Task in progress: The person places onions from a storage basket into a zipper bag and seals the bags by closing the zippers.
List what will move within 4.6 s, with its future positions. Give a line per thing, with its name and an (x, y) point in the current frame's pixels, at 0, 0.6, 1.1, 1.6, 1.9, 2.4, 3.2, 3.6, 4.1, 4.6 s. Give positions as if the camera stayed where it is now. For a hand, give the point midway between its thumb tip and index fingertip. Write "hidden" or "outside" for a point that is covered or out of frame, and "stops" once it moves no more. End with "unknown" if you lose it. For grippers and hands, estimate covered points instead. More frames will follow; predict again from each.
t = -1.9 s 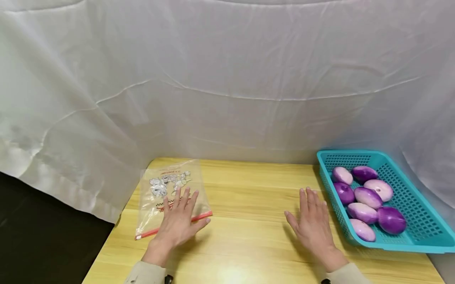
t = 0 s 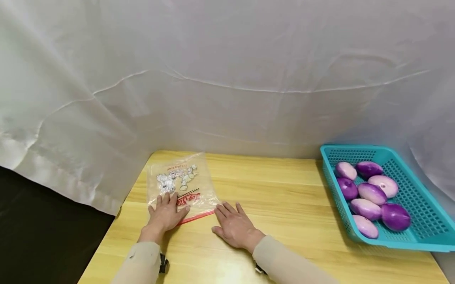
clear zipper bag with red zip: (181, 188) (203, 199) (226, 212) (237, 219) (232, 218) (227, 218) (222, 216) (221, 216) (223, 215) (226, 214)
left hand: (184, 200) (209, 212) (239, 230) (233, 222) (230, 227) (226, 226) (262, 203) (260, 202) stops
right hand: (216, 218) (247, 207) (268, 199) (270, 214) (266, 209) (265, 207) (285, 216) (273, 215) (268, 215) (269, 216)

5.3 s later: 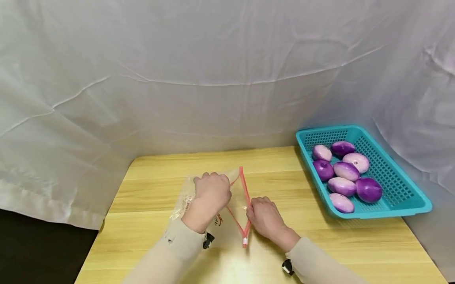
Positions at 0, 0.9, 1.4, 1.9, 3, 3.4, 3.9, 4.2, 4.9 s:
left hand: (227, 190) (219, 187) (230, 198) (231, 201) (228, 202) (218, 195) (223, 199) (225, 199) (226, 201)

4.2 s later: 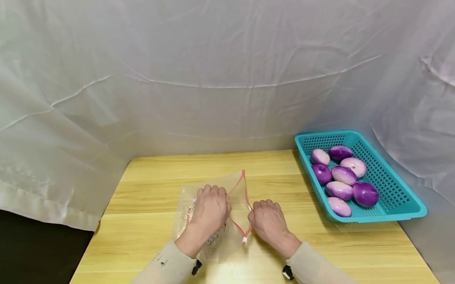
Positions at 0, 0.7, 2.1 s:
right hand: (259, 216) (257, 214) (342, 160)

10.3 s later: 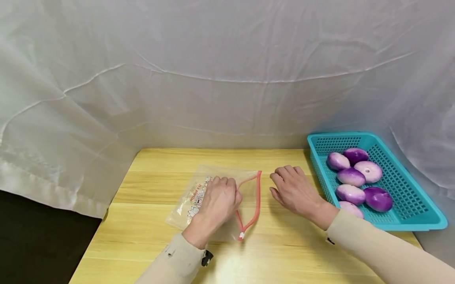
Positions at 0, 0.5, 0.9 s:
right hand: (274, 183) (290, 177) (311, 171)

